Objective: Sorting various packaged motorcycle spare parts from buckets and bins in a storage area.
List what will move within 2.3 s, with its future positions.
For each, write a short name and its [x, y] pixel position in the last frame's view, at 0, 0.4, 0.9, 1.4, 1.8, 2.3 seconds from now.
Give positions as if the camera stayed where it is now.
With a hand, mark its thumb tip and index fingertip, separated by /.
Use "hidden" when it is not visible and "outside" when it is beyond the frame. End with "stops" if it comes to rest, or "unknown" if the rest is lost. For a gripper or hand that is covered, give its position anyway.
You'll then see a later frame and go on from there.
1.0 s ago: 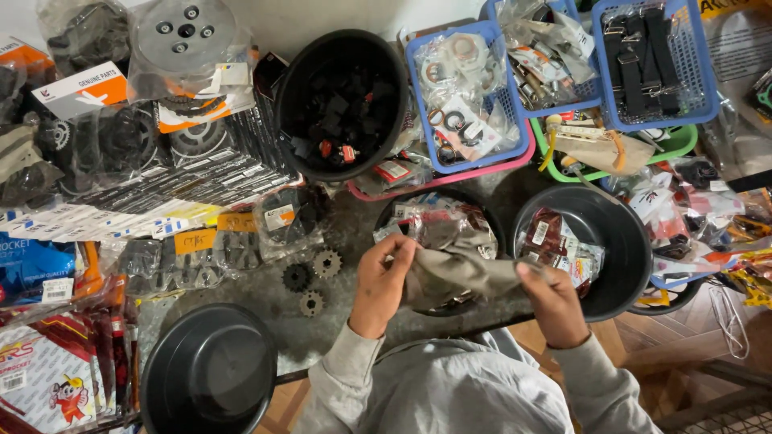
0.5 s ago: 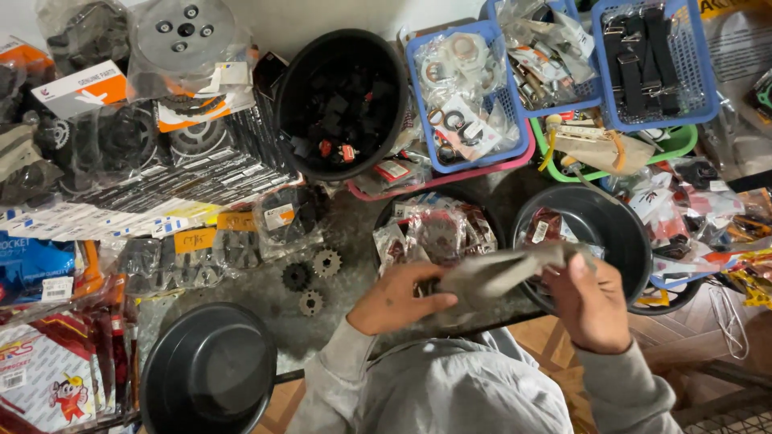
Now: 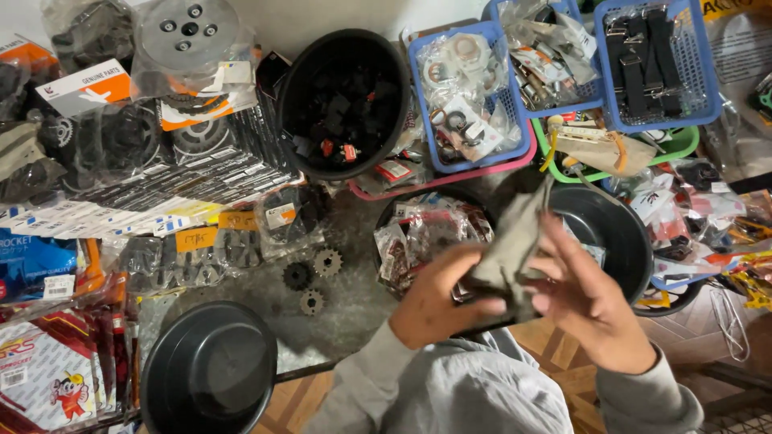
grey cloth rag: [509, 256] [474, 279] [491, 265] [469, 268] [448, 251] [570, 250]
left hand: [503, 310]/[499, 252] [458, 260]/[446, 275] [478, 297]/[468, 285] [456, 284]/[445, 286] [380, 250]/[378, 245] [413, 249]/[405, 226]
right hand: [537, 308]/[540, 216] [485, 324]/[491, 255] [513, 279]/[513, 258] [473, 304]/[493, 256] [534, 267]/[525, 265] [653, 264]/[638, 223]

